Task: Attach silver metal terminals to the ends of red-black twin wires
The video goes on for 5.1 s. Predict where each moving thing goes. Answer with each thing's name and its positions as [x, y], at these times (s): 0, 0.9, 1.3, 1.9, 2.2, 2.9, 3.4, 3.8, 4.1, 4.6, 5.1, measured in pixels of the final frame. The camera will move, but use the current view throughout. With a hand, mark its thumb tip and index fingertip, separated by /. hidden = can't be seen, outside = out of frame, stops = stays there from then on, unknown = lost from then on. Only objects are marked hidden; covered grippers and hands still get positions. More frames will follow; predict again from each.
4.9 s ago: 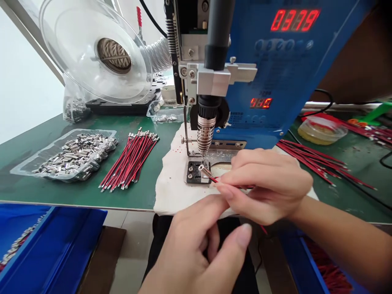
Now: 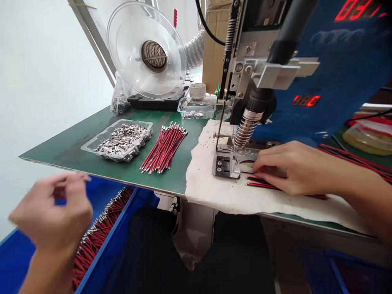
red-black twin wire: [282, 180] [276, 169] [280, 170] [278, 167] [277, 161] [266, 156] [267, 158] stops
silver metal terminal: hidden hidden hidden [123, 134] [164, 145] [227, 151] [232, 153] stops
left hand: [83, 165]/[83, 161] [128, 144]/[124, 142] [130, 144]/[128, 143] [126, 136]/[121, 138] [163, 144]/[157, 143] [228, 149]/[223, 151] [233, 152]/[229, 154] stops
right hand: [260, 173]/[258, 178] [260, 170]/[255, 173] [260, 170]/[258, 174] [259, 168]/[254, 172] [258, 165]/[254, 167] [250, 157]/[246, 159] [245, 158]/[246, 162] [245, 157]/[246, 160] [244, 157]/[245, 161] [245, 156]/[245, 162] [247, 157]/[245, 162]

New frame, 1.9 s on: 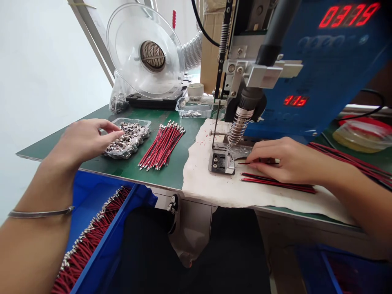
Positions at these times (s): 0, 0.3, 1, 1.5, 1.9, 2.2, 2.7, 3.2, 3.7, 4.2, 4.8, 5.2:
red-black twin wire: [269, 163] [269, 157] [258, 152] stops
silver metal terminal: [121, 131] [161, 142] [222, 148] [226, 149] stops
left hand: [124, 134]/[119, 136] [160, 140]/[155, 140] [223, 145]/[218, 148] [227, 148]/[224, 151] [228, 149]/[225, 151] [229, 149]/[225, 152] [228, 149]/[224, 153] stops
right hand: [252, 164]/[248, 168] [251, 161]/[247, 164] [244, 154]/[239, 155] [239, 155]/[240, 158] stops

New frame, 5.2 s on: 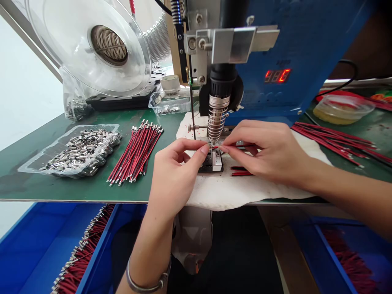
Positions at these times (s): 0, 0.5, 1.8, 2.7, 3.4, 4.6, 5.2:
left hand: [212, 145]/[206, 150] [211, 145]/[207, 150] [212, 146]/[207, 149] [213, 146]/[208, 152] [210, 142]/[206, 150] [202, 140]/[203, 161] [198, 139]/[201, 162]

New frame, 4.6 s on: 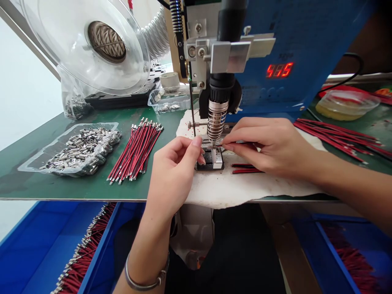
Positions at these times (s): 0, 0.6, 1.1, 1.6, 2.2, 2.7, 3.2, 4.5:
red-black twin wire: [247, 144] [247, 143] [266, 173] [174, 178] [136, 153] hidden hidden hidden
silver metal terminal: [209, 145] [208, 144] [224, 172] [161, 125] hidden hidden hidden hidden
red-black twin wire: hidden hidden hidden [270, 166] [270, 166] [266, 161] [264, 154] [247, 143]
silver metal terminal: hidden hidden hidden hidden hidden hidden [85, 143] [205, 140]
left hand: [202, 137]/[203, 159] [198, 136]/[201, 159] [249, 179]/[257, 194] [178, 166]/[179, 187] [151, 134]/[140, 144] unknown
right hand: [228, 145]/[222, 151] [229, 145]/[223, 151] [238, 168]/[242, 178] [239, 164]/[242, 169] [246, 164]/[243, 168] [240, 161]/[241, 166] [239, 157]/[241, 162] [223, 147]/[225, 151]

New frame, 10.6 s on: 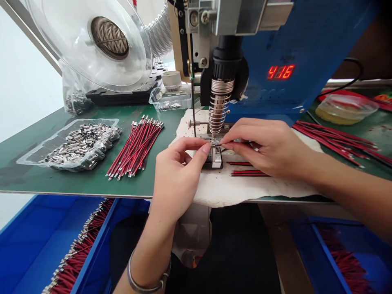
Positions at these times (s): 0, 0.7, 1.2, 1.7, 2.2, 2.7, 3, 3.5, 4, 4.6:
red-black twin wire: [247, 144] [247, 145] [247, 145] [247, 144] [247, 145] [247, 145] [247, 145] [263, 168] [196, 184] [134, 148]
silver metal terminal: [213, 145] [208, 145] [208, 144] [209, 145] [208, 145] [209, 145] [208, 145] [227, 159] [198, 128] hidden
left hand: [211, 145]/[208, 150] [203, 137]/[205, 144] [202, 138]/[204, 147] [202, 138]/[203, 149] [200, 137]/[201, 158] [198, 137]/[193, 164] [198, 134]/[190, 161] [239, 175]/[245, 174] [197, 168]/[202, 183] [135, 139]/[128, 146]
right hand: [229, 144]/[223, 150] [227, 145]/[222, 148] [227, 145]/[222, 149] [227, 144]/[222, 150] [227, 144]/[222, 151] [228, 144]/[223, 151] [228, 145]/[223, 152] [237, 166]/[248, 176] [238, 160]/[238, 162] [240, 158]/[240, 164]

